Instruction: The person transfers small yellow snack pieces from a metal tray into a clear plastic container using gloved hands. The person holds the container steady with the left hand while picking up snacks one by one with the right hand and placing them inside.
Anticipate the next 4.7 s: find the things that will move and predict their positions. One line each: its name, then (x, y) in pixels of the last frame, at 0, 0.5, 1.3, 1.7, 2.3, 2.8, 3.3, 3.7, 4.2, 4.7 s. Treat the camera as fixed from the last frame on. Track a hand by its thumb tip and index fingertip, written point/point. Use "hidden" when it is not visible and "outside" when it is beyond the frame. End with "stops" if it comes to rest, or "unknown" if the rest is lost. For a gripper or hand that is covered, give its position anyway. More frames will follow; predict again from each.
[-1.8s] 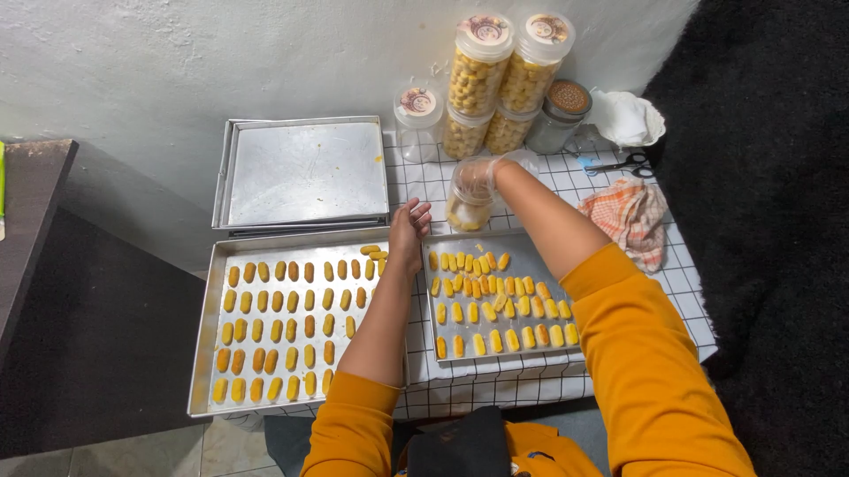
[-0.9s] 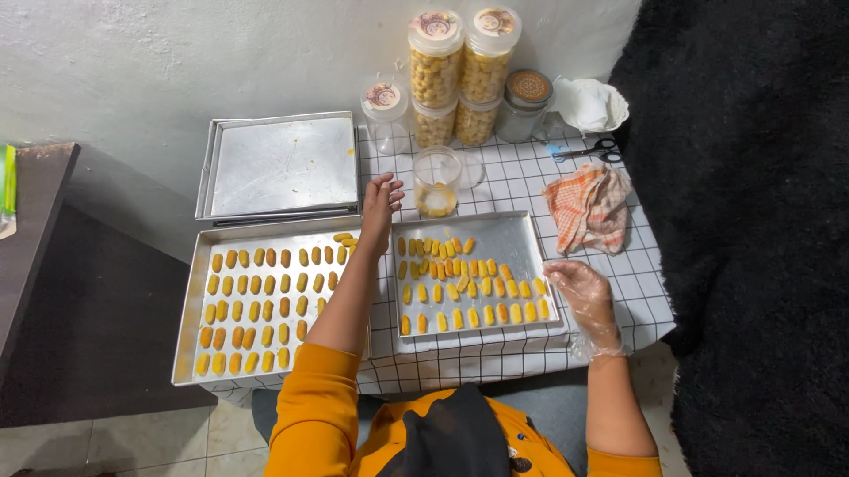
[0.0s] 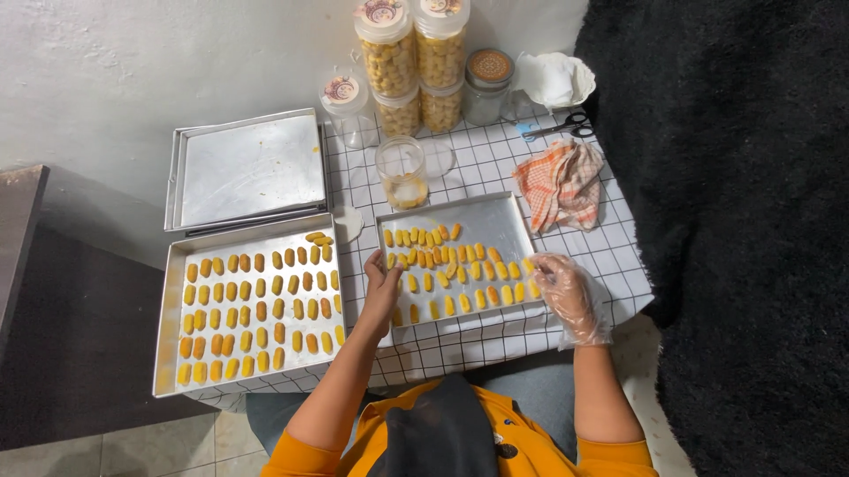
small metal baking tray with snacks: (459, 261) (507, 246) (511, 237) (503, 255) stops
open clear plastic container: (402, 174) (402, 174) (397, 160) (399, 188) (392, 258) (385, 262) (386, 264) (385, 261) (380, 265) (369, 272)
yellow oblong snack piece: hidden hidden hidden hidden (540, 242) (432, 232) hidden hidden hidden hidden
left hand: (403, 257)/(382, 248) (448, 245)/(430, 231) (423, 180)/(364, 152) (425, 210)/(377, 186) (411, 292)/(371, 249) (411, 299)/(361, 254) (405, 293)/(368, 259) (401, 293)/(366, 254) (402, 296)/(359, 252) (401, 300)/(352, 260)
right hand: (530, 273)/(528, 263) (574, 266)/(574, 252) (585, 255)/(585, 252) (557, 258)/(556, 250) (538, 246)/(537, 235) (432, 234)/(423, 221) (388, 264)/(387, 263) (376, 268)/(378, 266) (369, 271)/(375, 269) (365, 258)/(366, 248)

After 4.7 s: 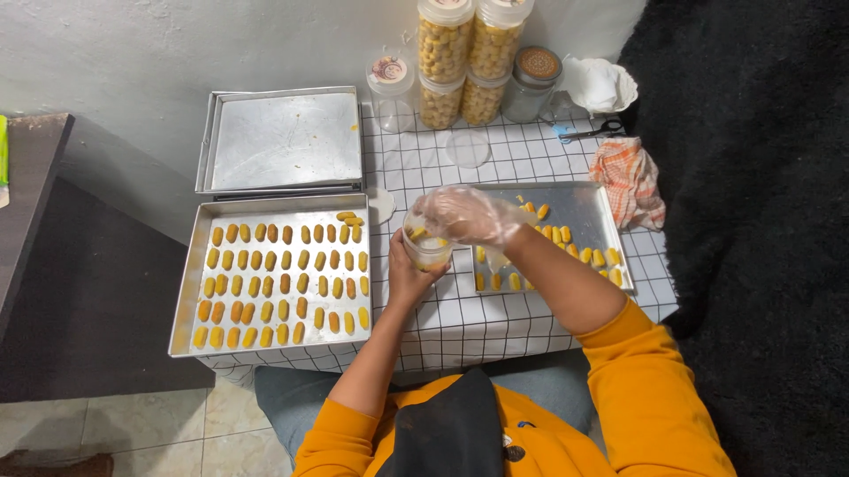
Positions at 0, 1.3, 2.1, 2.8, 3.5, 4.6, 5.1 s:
yellow oblong snack piece: hidden (574, 236) (441, 232) hidden hidden hidden hidden
right hand: (426, 223)/(425, 216) (578, 238)/(571, 230) (451, 236)/(446, 235) (439, 247)/(439, 245) (429, 245)/(437, 247) (586, 259)/(586, 246) (576, 267)/(576, 253)

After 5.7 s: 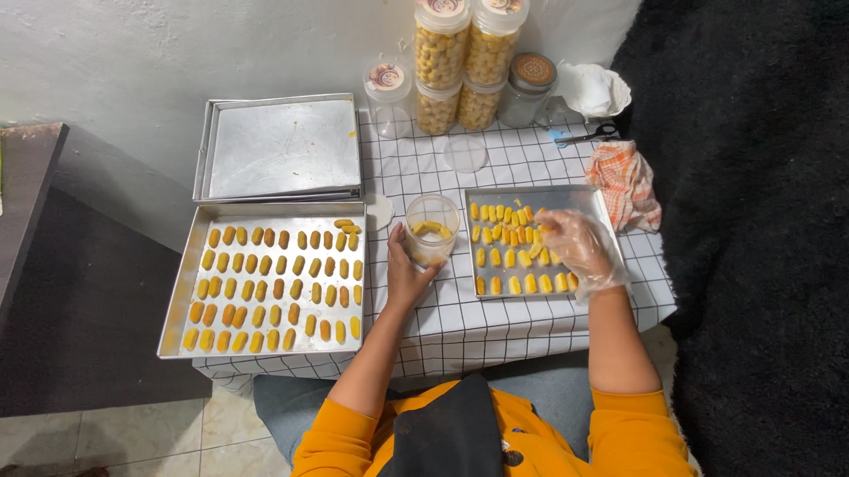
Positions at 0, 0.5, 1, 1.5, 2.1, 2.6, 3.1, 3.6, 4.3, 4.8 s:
yellow oblong snack piece: (547, 225) (428, 223) hidden hidden hidden hidden hidden hidden hidden hidden
yellow oblong snack piece: hidden hidden hidden hidden hidden (560, 255) (564, 251) (544, 226) hidden hidden
right hand: (546, 237)/(533, 222) (445, 222)/(432, 222) (431, 233)/(424, 238) (427, 234)/(422, 240) (431, 220)/(421, 218) (563, 251)/(558, 232) (572, 258)/(562, 243) (550, 244)/(536, 212) (426, 239)/(420, 239) (417, 248)/(412, 248)

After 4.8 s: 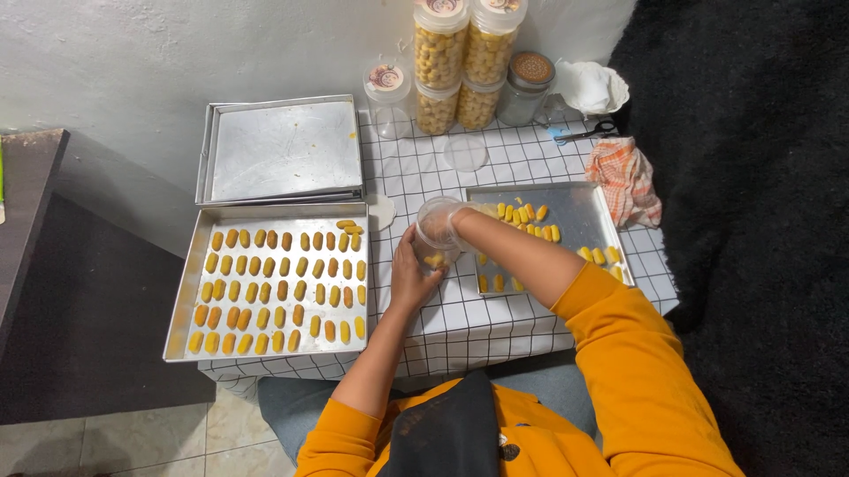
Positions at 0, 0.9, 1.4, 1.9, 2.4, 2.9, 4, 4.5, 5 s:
right hand: (420, 245)/(415, 245) (429, 243)/(423, 244) (499, 221)/(483, 206) (562, 247)/(553, 229) (566, 244)/(554, 236) (572, 243)/(557, 231) (439, 252)/(430, 250) (435, 247)/(427, 247) (440, 243)/(428, 236)

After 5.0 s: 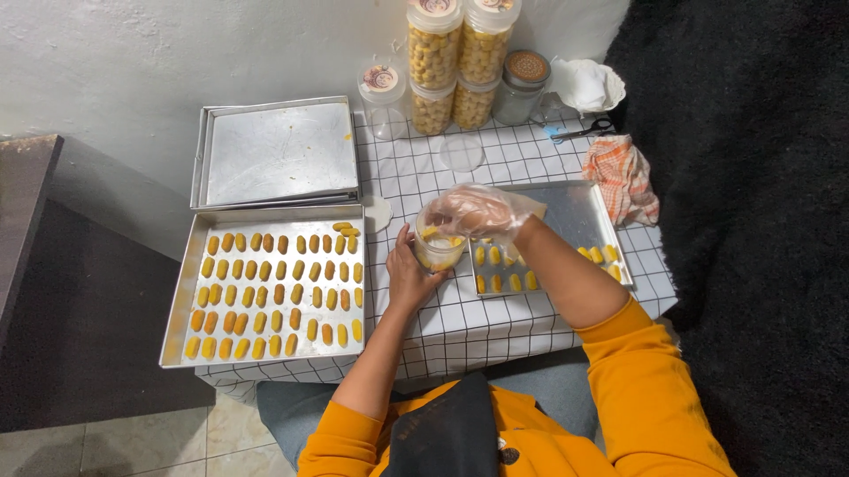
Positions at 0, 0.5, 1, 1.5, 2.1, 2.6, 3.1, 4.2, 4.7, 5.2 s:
golden oblong snack piece: (548, 237) (550, 239) (551, 241) (550, 223) (431, 236) hidden hidden hidden hidden hidden
right hand: (437, 240)/(425, 233) (549, 232)/(541, 220) (553, 247)/(547, 237) (547, 232)/(546, 221) (432, 237)/(429, 233) (415, 249)/(414, 246) (415, 253)/(415, 251) (524, 228)/(513, 211) (538, 259)/(529, 240) (527, 266)/(532, 253)

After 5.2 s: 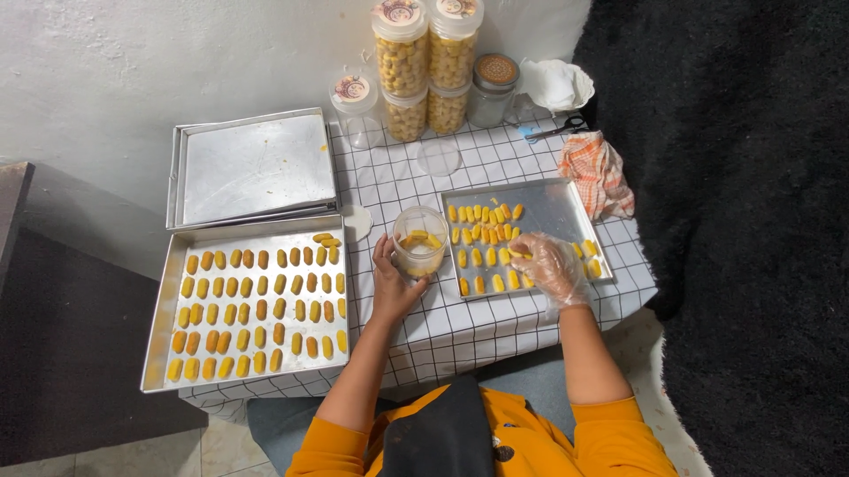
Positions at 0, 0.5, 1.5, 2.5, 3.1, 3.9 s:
yellow oblong snack piece: (520, 256) (519, 256) (520, 237) hidden hidden hidden
right hand: (507, 263)/(511, 251) (516, 267)/(512, 251) (526, 242)/(517, 219) (419, 254)/(413, 248) (412, 256)/(409, 257) (430, 240)/(421, 235)

